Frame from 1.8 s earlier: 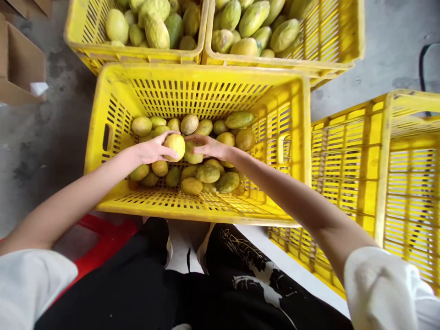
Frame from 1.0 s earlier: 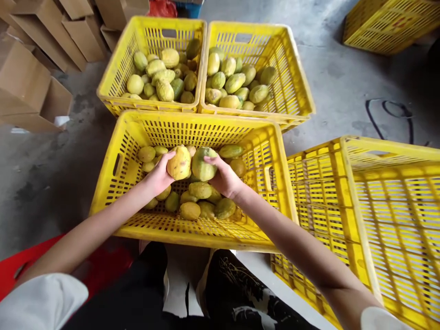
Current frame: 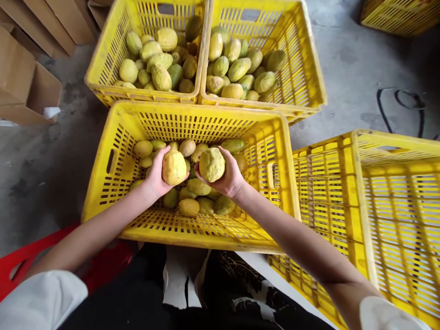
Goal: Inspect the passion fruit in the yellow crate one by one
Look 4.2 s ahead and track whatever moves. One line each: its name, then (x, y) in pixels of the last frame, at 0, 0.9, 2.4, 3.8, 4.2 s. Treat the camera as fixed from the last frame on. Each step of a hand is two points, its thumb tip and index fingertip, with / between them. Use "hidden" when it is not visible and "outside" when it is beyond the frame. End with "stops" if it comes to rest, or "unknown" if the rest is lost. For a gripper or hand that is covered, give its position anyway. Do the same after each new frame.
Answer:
yellow passion fruit: (174, 168) (174, 170) (178, 175) stops
wrinkled green passion fruit: (212, 164) (210, 168) (208, 174) (205, 173) (205, 172)
left hand: (170, 146)/(175, 149) (170, 155)/(177, 153) (177, 153)/(180, 158) (176, 161)/(179, 166) (178, 157)/(182, 162)
right hand: (213, 147)/(204, 150) (208, 146)/(200, 153) (202, 152)/(194, 154) (202, 152)/(192, 154) (200, 151)/(190, 156)

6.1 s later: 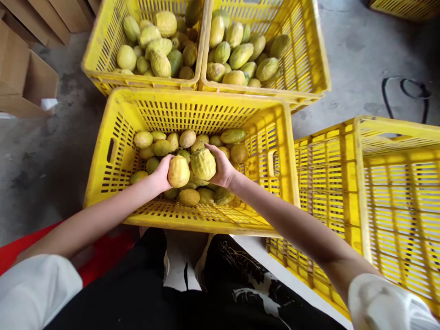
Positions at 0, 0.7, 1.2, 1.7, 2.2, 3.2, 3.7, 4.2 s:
right hand: (199, 140)/(187, 145) (199, 142)/(188, 146) (198, 142)/(196, 149) (199, 144)/(202, 150) (203, 147)/(203, 151) (203, 148)/(201, 149) (197, 150)/(195, 147) (195, 146)/(196, 146)

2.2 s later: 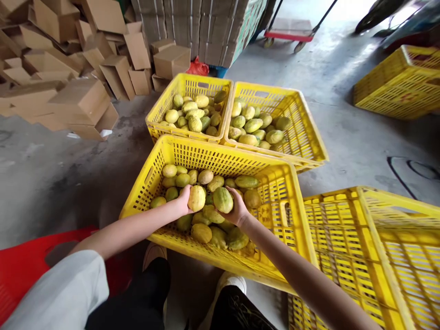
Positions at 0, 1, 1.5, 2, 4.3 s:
right hand: (220, 185)/(220, 189) (220, 187)/(218, 187) (216, 187)/(214, 184) (215, 183)/(215, 183) (215, 191)/(210, 189)

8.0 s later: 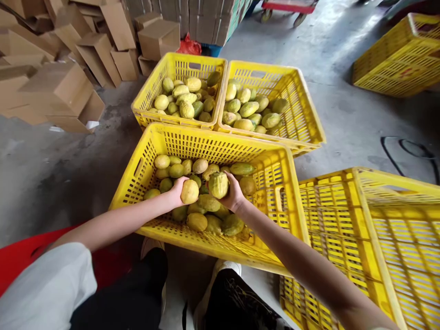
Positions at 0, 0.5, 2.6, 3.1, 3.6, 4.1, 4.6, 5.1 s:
left hand: (189, 180)/(194, 181) (195, 181)/(197, 185) (194, 184)/(198, 189) (195, 183)/(197, 186) (192, 180)/(196, 183) (195, 181)/(194, 184) (199, 182)/(195, 186) (194, 182)/(198, 186)

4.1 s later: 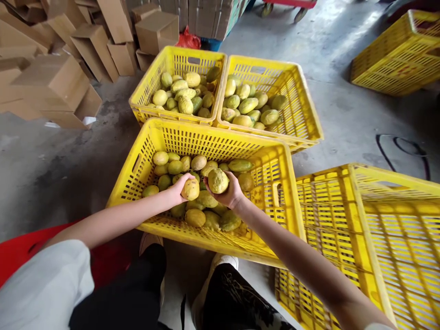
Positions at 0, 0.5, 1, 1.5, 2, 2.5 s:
left hand: (193, 177)/(192, 180) (197, 178)/(194, 182) (192, 178)/(196, 182) (194, 173)/(198, 178) (190, 172)/(191, 178) (187, 170)/(190, 172)
right hand: (219, 171)/(211, 169) (219, 172)/(214, 170) (211, 168)/(207, 170) (210, 173)/(204, 169) (208, 171)/(206, 172) (212, 173)/(206, 172)

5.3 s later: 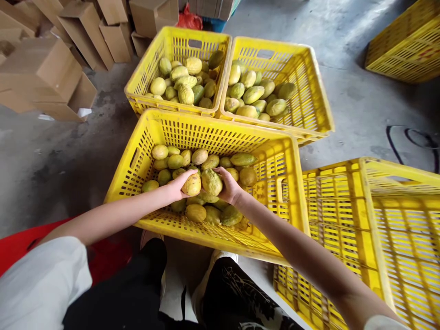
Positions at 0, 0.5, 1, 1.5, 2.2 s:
left hand: (197, 171)/(195, 173) (189, 172)/(196, 174) (196, 166)/(194, 167) (186, 169)/(193, 170) (191, 168)/(196, 170)

